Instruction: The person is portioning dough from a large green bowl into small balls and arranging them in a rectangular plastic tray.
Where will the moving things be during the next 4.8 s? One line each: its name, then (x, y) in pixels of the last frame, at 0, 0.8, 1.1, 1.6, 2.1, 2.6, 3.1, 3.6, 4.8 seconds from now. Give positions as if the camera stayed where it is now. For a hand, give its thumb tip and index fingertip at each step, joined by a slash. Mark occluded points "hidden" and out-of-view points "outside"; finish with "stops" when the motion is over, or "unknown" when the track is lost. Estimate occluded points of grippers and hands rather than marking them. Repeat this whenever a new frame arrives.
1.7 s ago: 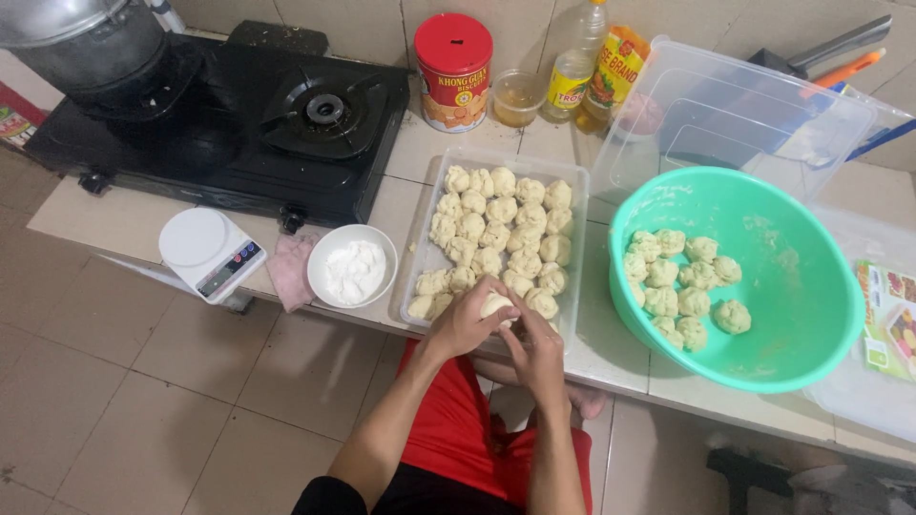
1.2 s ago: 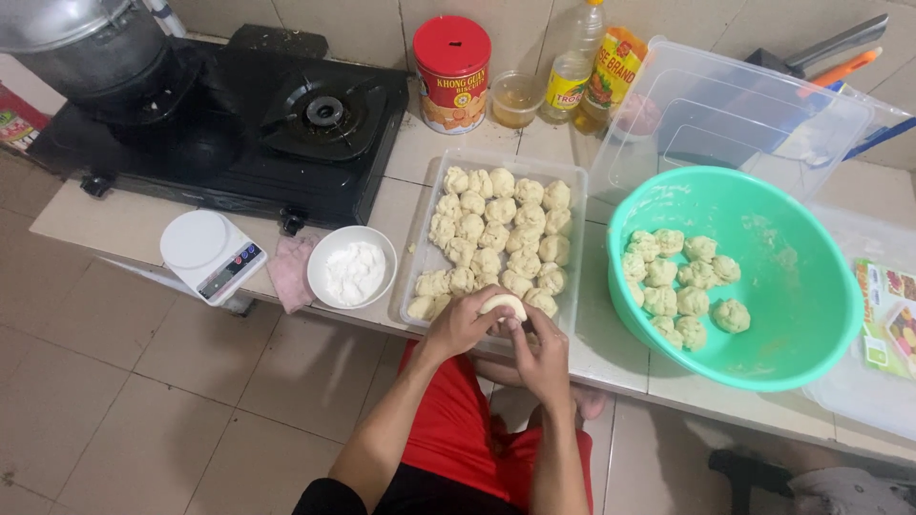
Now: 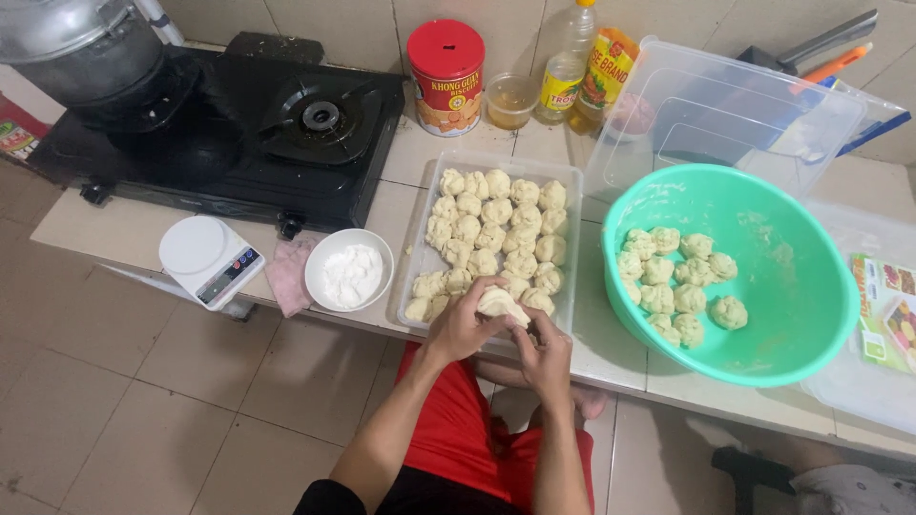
left hand: (517, 315)/(509, 283) (518, 328)/(506, 298) (514, 318)/(509, 304) (507, 314)/(501, 286) (511, 311)/(507, 302) (512, 311)/(511, 294) (513, 310)/(486, 317) (519, 315)/(493, 314) (519, 322)/(492, 314)
right hand: (512, 325)/(514, 309) (506, 331)/(526, 295) (505, 330)/(520, 297) (495, 331)/(512, 293) (494, 330)/(504, 303) (495, 326)/(500, 318) (483, 342)/(506, 292) (500, 333)/(504, 314) (500, 332)/(500, 307)

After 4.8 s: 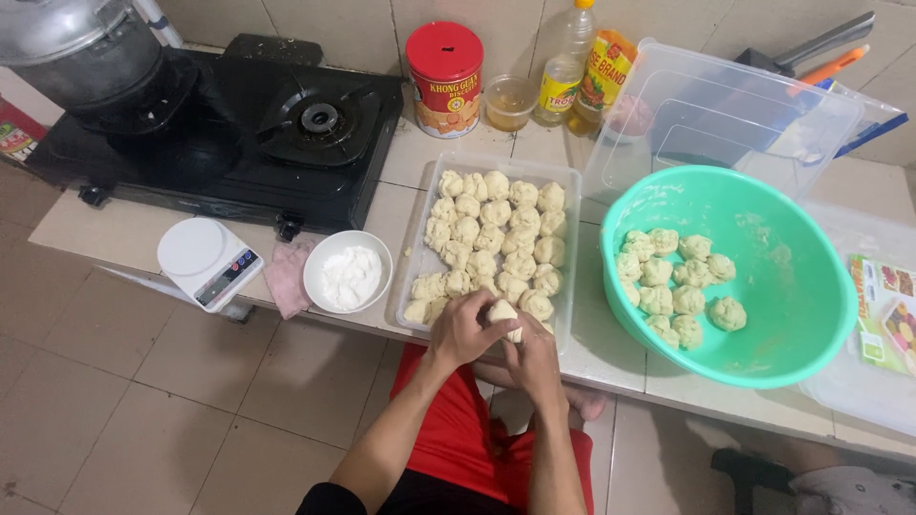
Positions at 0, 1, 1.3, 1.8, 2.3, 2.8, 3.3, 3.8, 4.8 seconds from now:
left hand: (518, 323)/(492, 315) (522, 324)/(491, 313) (517, 319)/(496, 308) (514, 298)/(498, 314) (501, 293)/(482, 322) (509, 309)/(489, 319) (507, 300)/(493, 318) stops
right hand: (500, 332)/(499, 308) (497, 330)/(495, 302) (493, 332)/(502, 294) (498, 327)/(504, 304) (497, 335)/(504, 297) (500, 328)/(505, 299) (499, 330)/(500, 304) (481, 336)/(501, 293) (500, 331)/(502, 303)

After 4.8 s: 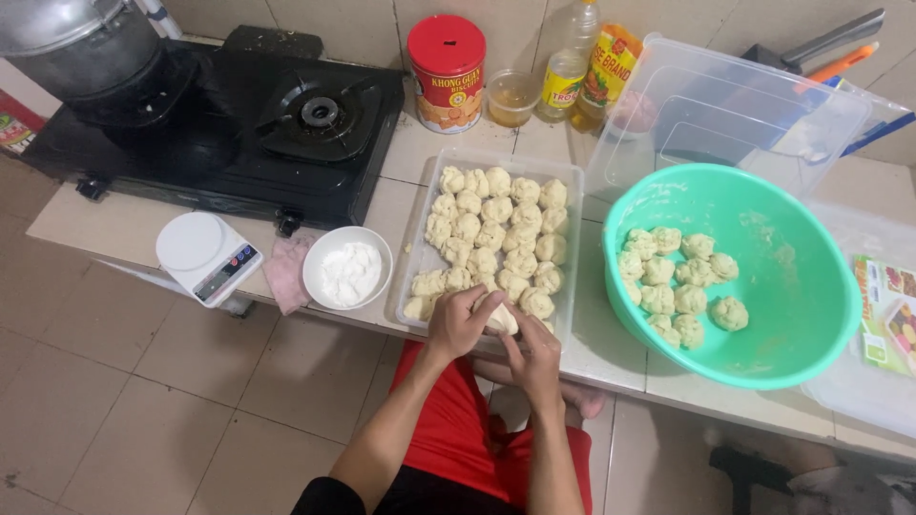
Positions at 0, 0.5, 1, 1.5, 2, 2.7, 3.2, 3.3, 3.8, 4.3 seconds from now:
left hand: (502, 293)/(482, 316) (500, 299)/(484, 312) (508, 304)/(501, 305) (498, 298)/(493, 313) (494, 296)/(486, 319) (508, 317)/(488, 316) (505, 312)/(490, 315) (503, 306)/(483, 316) (492, 303)/(487, 313) (495, 287)/(476, 317)

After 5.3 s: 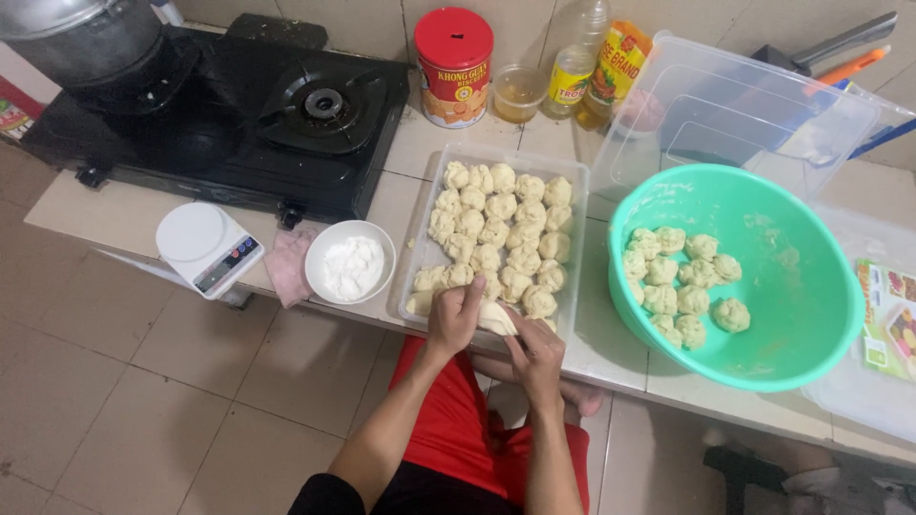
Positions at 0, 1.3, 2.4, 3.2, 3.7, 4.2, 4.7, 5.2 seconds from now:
small pale dough ball: (495, 318) (500, 318) (503, 321) (500, 323) (510, 311) (507, 319) (510, 317) (514, 306)
left hand: (480, 276)/(469, 319) (508, 314)/(511, 287) (506, 302)/(489, 318) (496, 296)/(491, 302) (518, 308)/(508, 303) (511, 300)/(491, 315) (502, 289)/(484, 313) (527, 333)/(509, 282)
right hand: (503, 327)/(501, 306) (495, 329)/(500, 305) (492, 335)/(511, 299) (480, 336)/(502, 300) (510, 318)/(515, 299) (506, 324)/(509, 302) (500, 326)/(517, 302) (508, 316)/(522, 309)

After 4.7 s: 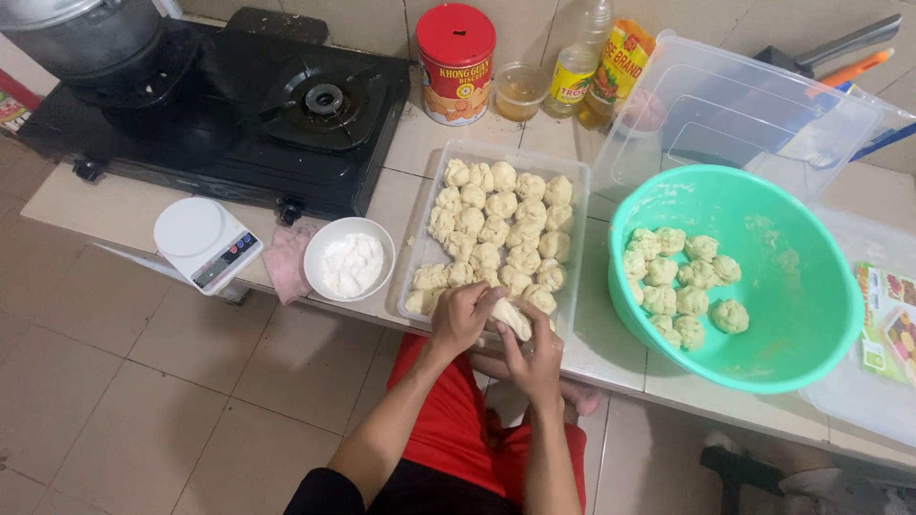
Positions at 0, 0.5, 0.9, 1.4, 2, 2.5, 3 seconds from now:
left hand: (502, 288)/(483, 312) (527, 333)/(509, 281) (519, 323)/(511, 298) (523, 319)/(510, 302) (515, 313)/(507, 305) (524, 333)/(514, 290) (516, 322)/(506, 283)

